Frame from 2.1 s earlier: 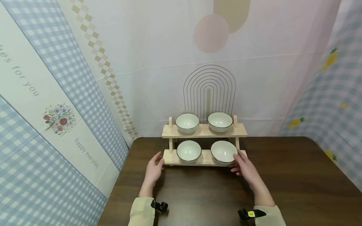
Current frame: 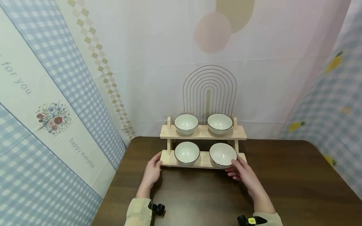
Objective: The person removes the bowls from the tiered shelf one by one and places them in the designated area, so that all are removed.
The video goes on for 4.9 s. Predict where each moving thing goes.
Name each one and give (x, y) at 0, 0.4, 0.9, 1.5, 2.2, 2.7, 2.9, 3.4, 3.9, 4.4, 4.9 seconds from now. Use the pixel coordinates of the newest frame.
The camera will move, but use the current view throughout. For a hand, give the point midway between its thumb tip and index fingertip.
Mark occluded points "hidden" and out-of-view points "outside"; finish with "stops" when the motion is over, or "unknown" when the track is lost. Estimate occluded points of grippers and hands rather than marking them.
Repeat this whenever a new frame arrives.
white bowl with dark rim: (223, 155) (224, 155) (225, 157) (219, 171) (182, 182) (173, 182) stops
right hand: (234, 155) (234, 156) (236, 158) (230, 166) (193, 177) (185, 178) (185, 178) (185, 177) (184, 177) (185, 177) (187, 176)

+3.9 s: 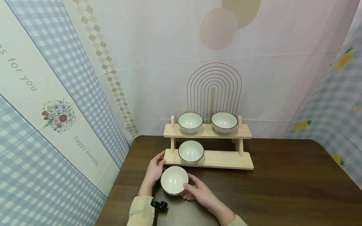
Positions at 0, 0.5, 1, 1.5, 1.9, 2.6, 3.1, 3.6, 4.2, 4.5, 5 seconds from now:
right hand: (186, 178) (187, 178) (189, 177) (190, 177) (195, 173) (204, 152) (202, 150) (202, 150) (202, 152) (202, 153) (204, 157)

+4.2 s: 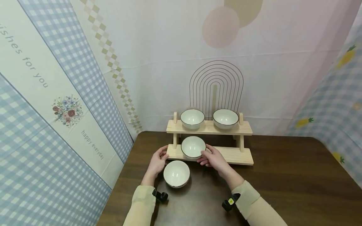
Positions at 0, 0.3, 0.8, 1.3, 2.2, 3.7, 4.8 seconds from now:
white bowl with dark rim: (193, 148) (194, 148) (195, 153) (201, 157) (210, 171) (207, 176) (204, 179)
right hand: (204, 147) (204, 148) (206, 153) (211, 158) (221, 171) (218, 172) (216, 176)

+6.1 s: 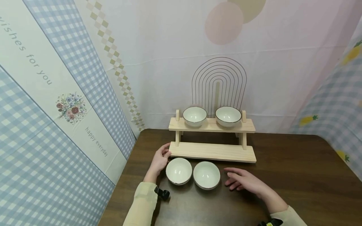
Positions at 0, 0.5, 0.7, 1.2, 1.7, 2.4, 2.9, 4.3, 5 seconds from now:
left hand: (172, 147) (171, 149) (171, 149) (171, 149) (170, 147) (168, 124) (173, 121) stops
right hand: (227, 171) (233, 173) (236, 172) (240, 166) (242, 150) (244, 118) (240, 116) stops

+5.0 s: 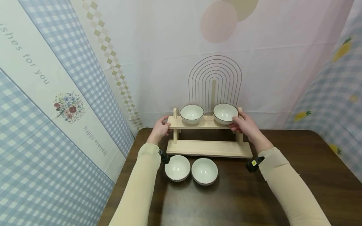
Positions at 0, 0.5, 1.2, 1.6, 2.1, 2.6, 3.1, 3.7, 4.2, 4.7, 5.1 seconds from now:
white bowl with dark rim: (226, 114) (226, 116) (226, 116) (229, 118) (232, 125) (231, 145) (230, 165) (233, 177) stops
right hand: (236, 113) (237, 116) (237, 116) (240, 119) (242, 127) (243, 143) (242, 162) (244, 171) stops

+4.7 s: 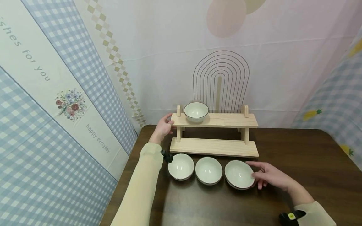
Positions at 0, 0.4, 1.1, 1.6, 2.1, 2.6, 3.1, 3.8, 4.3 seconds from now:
right hand: (249, 168) (249, 168) (248, 170) (250, 170) (254, 157) (242, 135) (218, 122) (207, 107) (207, 110)

